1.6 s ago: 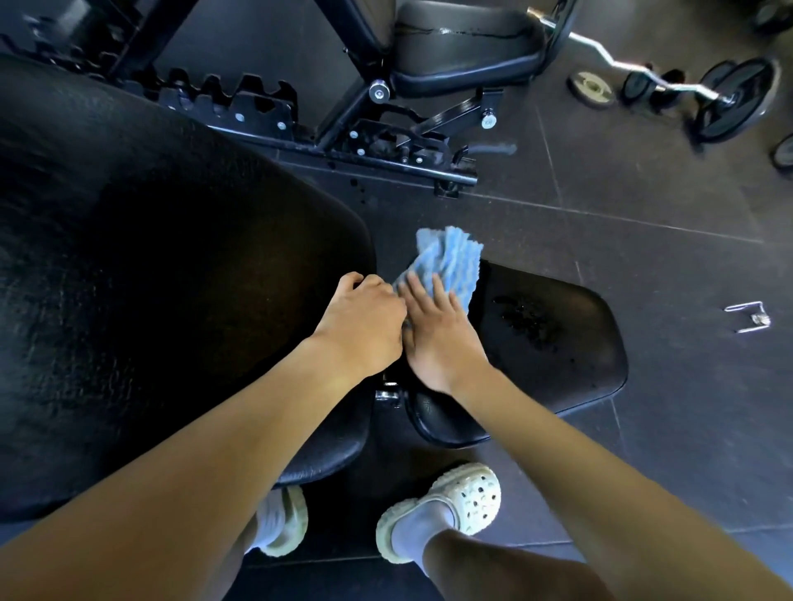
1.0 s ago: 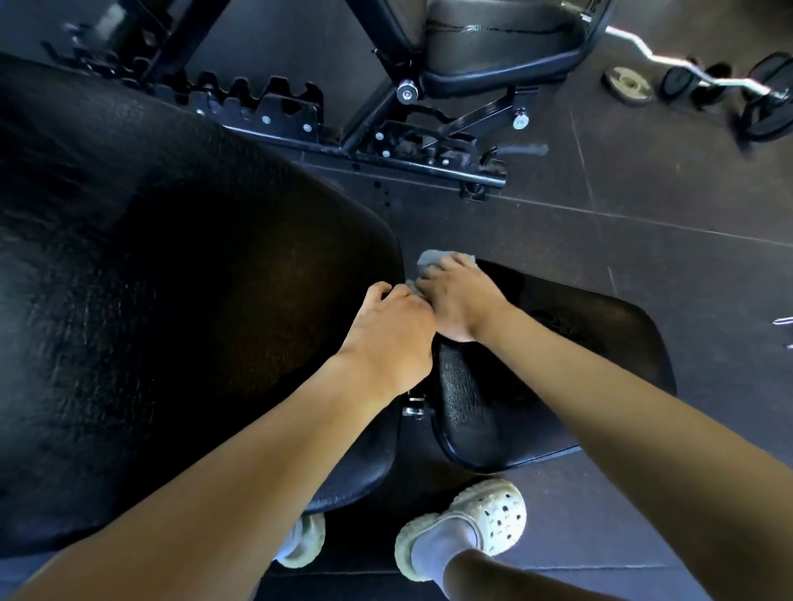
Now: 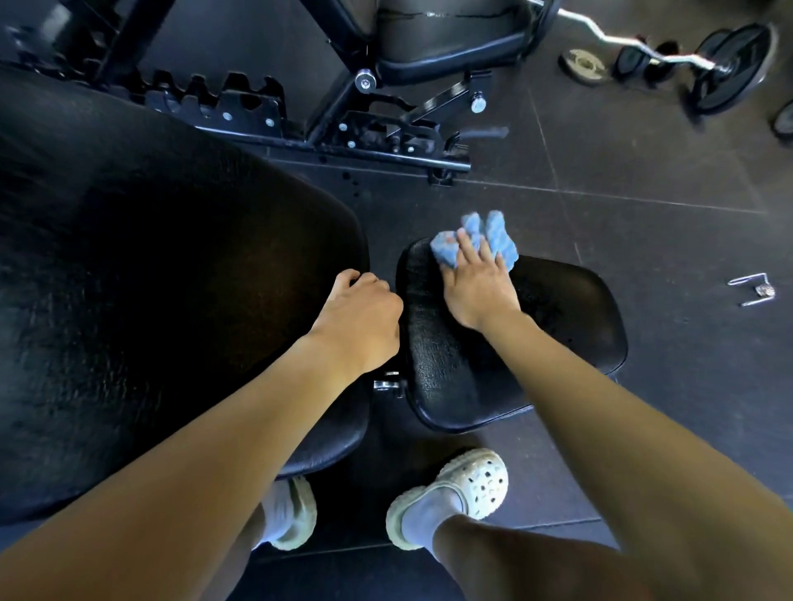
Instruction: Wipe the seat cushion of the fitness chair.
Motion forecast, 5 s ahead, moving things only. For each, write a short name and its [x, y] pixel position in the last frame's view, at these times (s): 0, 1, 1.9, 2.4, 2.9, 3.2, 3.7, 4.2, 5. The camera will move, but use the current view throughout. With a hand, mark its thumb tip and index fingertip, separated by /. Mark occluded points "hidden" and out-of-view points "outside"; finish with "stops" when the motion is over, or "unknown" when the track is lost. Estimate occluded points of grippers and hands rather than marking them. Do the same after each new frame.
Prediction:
blue cleaning cloth: [476, 245] [432, 337] [506, 387] [494, 374] [490, 386] [483, 396] [456, 399] [524, 395] [558, 407]
left hand: [393, 313]/[394, 317] [388, 373]/[384, 368] [407, 418]/[403, 411] [414, 413]/[415, 409] [423, 411]/[430, 390] [436, 421]/[446, 396] [428, 404]/[439, 368] [434, 423]/[446, 379] [428, 407]/[449, 382]
right hand: [449, 267]/[460, 239] [410, 420]/[401, 381] [498, 399]/[493, 385] [454, 397]/[466, 374] [463, 412]/[460, 381] [486, 411]/[505, 410] [455, 404]/[439, 401] [529, 409]/[513, 404] [513, 388]/[560, 381]

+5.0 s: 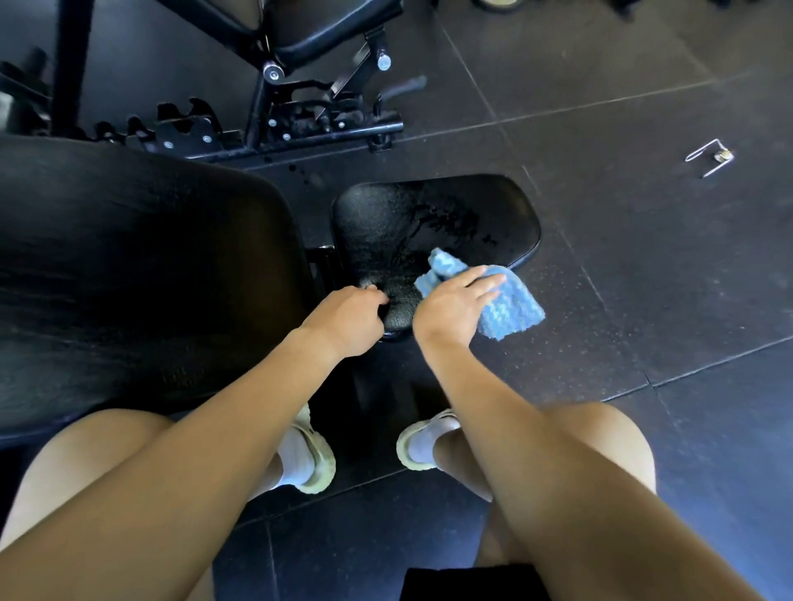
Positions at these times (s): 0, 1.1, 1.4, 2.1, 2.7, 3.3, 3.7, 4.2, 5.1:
blue cleaning cloth: [486, 294] [422, 212] [419, 217] [413, 188] [441, 206] [374, 190] [365, 239] [362, 215] [383, 203]
left hand: [365, 317]/[384, 297] [357, 308]/[381, 299] [358, 305]/[375, 306] [357, 295]/[375, 304] [360, 298]/[380, 301] [334, 268]/[350, 268] [320, 255]/[327, 250] [331, 251]/[328, 253] [327, 250]/[328, 257]
right hand: [443, 289]/[484, 272] [390, 259]/[383, 224] [403, 257]/[390, 223] [390, 206]/[391, 177] [398, 260]/[397, 224] [353, 228]/[344, 199] [355, 300]/[342, 276] [334, 277]/[333, 267] [372, 239]/[368, 205]

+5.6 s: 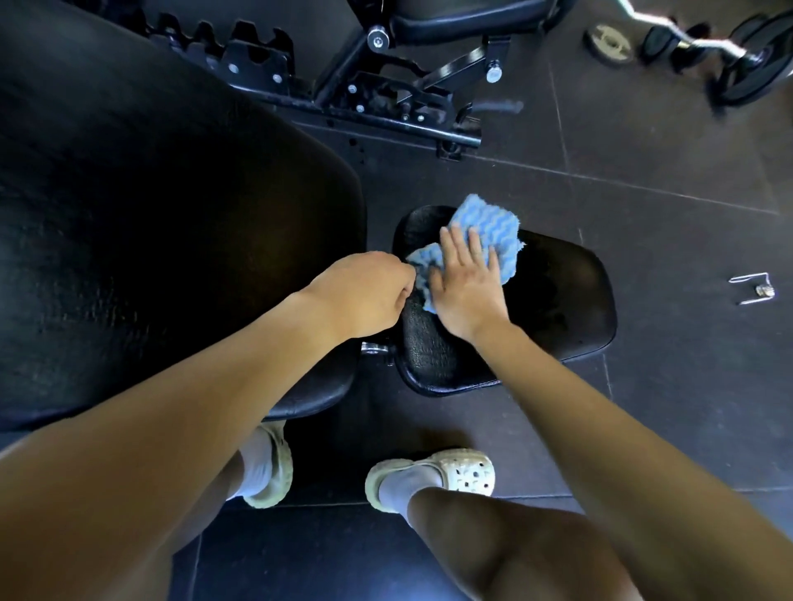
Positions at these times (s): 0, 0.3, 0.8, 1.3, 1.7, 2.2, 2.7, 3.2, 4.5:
blue cleaning cloth: [473, 243] [448, 283] [534, 235] [456, 218] [525, 230] [547, 246] [539, 251] [544, 256] [549, 300]
left hand: [400, 289]/[398, 301] [417, 299]/[413, 308] [472, 290]/[472, 282] [457, 294]/[458, 267] [468, 299]/[469, 277] [465, 311]/[467, 286] [462, 319]/[466, 293] [463, 320]/[465, 291] [465, 325]/[469, 301]
right hand: [438, 266]/[453, 228] [435, 323]/[425, 278] [501, 252]/[514, 230] [477, 212]/[487, 221] [503, 226]/[514, 234] [512, 241]/[537, 229] [495, 251]/[525, 226] [498, 257]/[528, 231] [504, 313]/[529, 280]

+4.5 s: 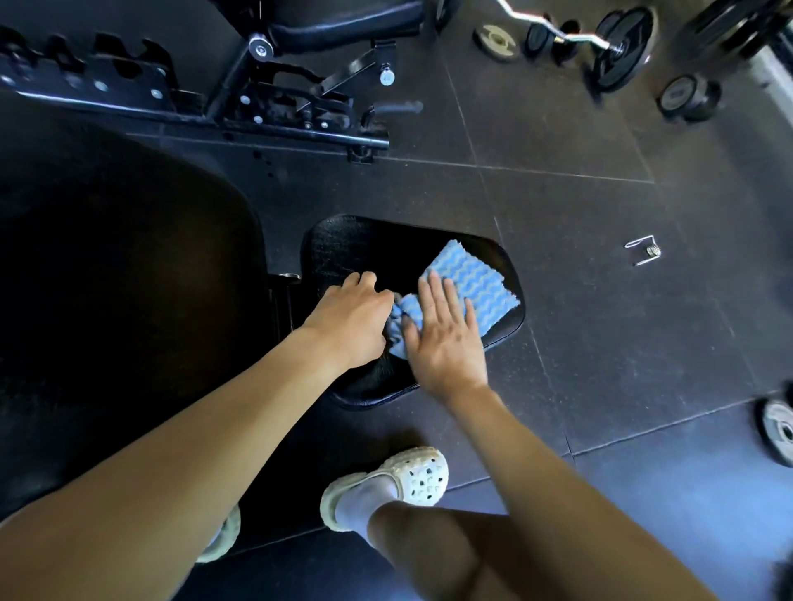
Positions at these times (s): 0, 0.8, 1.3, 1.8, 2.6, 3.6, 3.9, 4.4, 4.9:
blue cleaning cloth: [458, 295] [400, 236] [475, 271] [506, 321] [511, 282] [484, 277] [476, 249] [408, 240] [489, 265]
left hand: [381, 333]/[382, 309] [341, 288]/[353, 286] [405, 342]/[410, 344] [407, 364]/[416, 346] [436, 367]/[440, 313] [440, 367]/[448, 300] [442, 362]/[448, 293] [441, 359]/[449, 289] [444, 362]/[437, 317]
right hand: [418, 314]/[438, 278] [352, 276]/[357, 233] [449, 301]/[458, 268] [481, 329]/[511, 312] [509, 298]/[528, 293] [489, 282]/[525, 275] [477, 242]/[503, 245] [402, 234]/[410, 213] [453, 289]/[463, 255]

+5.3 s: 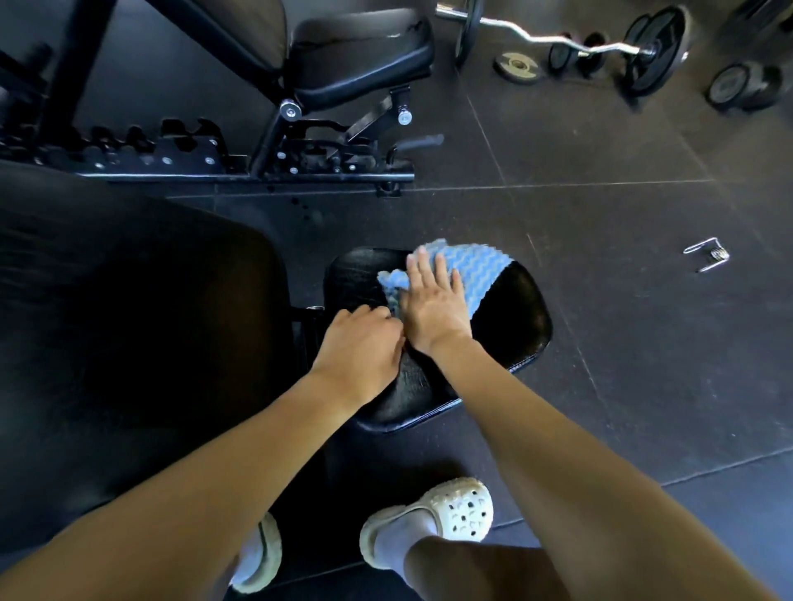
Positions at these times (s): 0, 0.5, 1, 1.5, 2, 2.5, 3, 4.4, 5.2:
blue cleaning cloth: [449, 273] [442, 274] [412, 268] [416, 303] [459, 342] [433, 327] [372, 266] [477, 376] [540, 296]
left hand: [398, 334]/[393, 342] [386, 331]/[374, 345] [362, 315]/[353, 320] [379, 350]/[365, 340] [366, 360]/[363, 363] [347, 336]/[349, 340] [332, 321]/[328, 321] [440, 377]/[436, 369] [463, 357]/[460, 367]
right hand: [409, 295]/[421, 253] [400, 310]/[426, 261] [364, 278]/[386, 242] [391, 347]/[392, 301] [398, 371]/[426, 328] [372, 358]/[399, 316] [335, 272]/[358, 240] [469, 374]/[469, 381] [543, 319]/[544, 311]

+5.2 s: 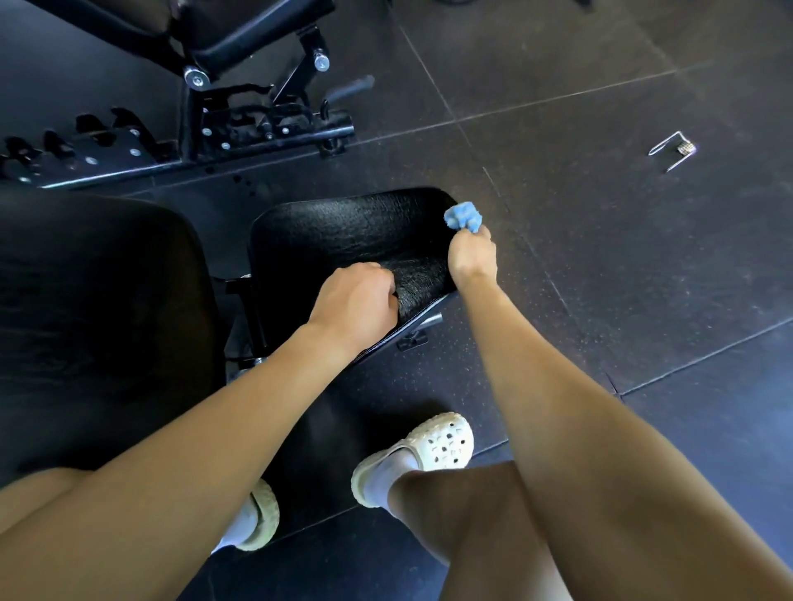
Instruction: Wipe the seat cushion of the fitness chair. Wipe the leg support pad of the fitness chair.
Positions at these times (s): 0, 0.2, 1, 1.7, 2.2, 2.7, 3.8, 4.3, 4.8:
blue cleaning cloth: [463, 219] [465, 246] [273, 282] outside outside [228, 118] hidden hidden hidden
left hand: [382, 292]/[384, 303] [384, 303]/[385, 304] [244, 260]/[252, 222] unknown
right hand: [467, 242]/[473, 234] [458, 265]/[491, 254] [274, 214]/[261, 213] unknown

